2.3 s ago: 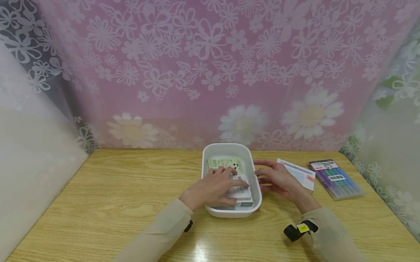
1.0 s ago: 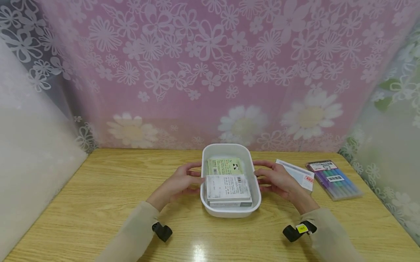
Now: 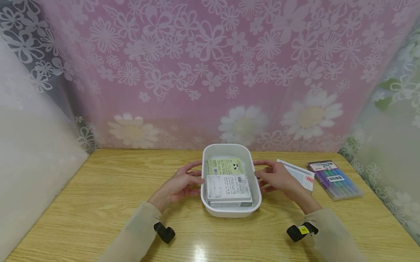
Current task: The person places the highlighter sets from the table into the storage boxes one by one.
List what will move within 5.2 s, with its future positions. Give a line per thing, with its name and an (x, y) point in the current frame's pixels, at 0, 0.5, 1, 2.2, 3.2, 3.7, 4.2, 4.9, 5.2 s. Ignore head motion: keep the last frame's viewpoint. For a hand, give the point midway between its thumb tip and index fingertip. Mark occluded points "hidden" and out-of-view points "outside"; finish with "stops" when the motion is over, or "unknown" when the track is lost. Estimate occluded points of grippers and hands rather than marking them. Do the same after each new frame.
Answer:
white box with red sticker: (297, 175) (297, 175) (297, 175) (292, 177) (290, 172) (284, 164) (279, 158) (265, 153) (260, 153)
right hand: (257, 167) (259, 168) (269, 168) (289, 177) (289, 171) (285, 164) (281, 159) (269, 155) (264, 156)

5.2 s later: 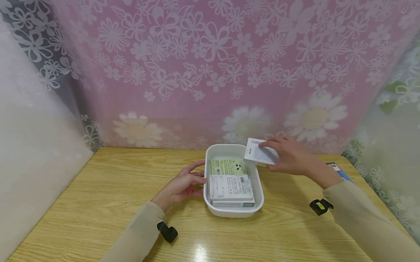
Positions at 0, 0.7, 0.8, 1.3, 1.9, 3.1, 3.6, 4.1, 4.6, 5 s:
white box with red sticker: (263, 154) (247, 154) (244, 154) (234, 157) (227, 161) stops
right hand: (267, 157) (252, 159) (249, 158) (239, 160) (231, 164) (232, 168) (235, 159) (245, 156) (257, 158) (267, 160)

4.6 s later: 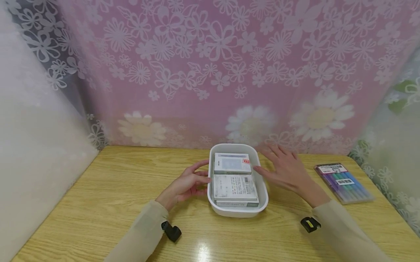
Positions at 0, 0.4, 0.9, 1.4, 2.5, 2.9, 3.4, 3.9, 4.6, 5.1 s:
right hand: (262, 158) (272, 161) (284, 164) (294, 167) (326, 173) (332, 175) stops

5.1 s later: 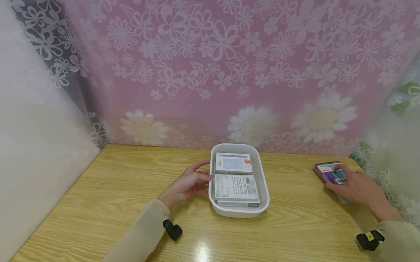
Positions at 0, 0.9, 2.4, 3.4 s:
clear pack of colorful highlighters: (342, 182) (323, 173) (283, 173) (249, 176)
right hand: (335, 175) (318, 170) (279, 175) (247, 181)

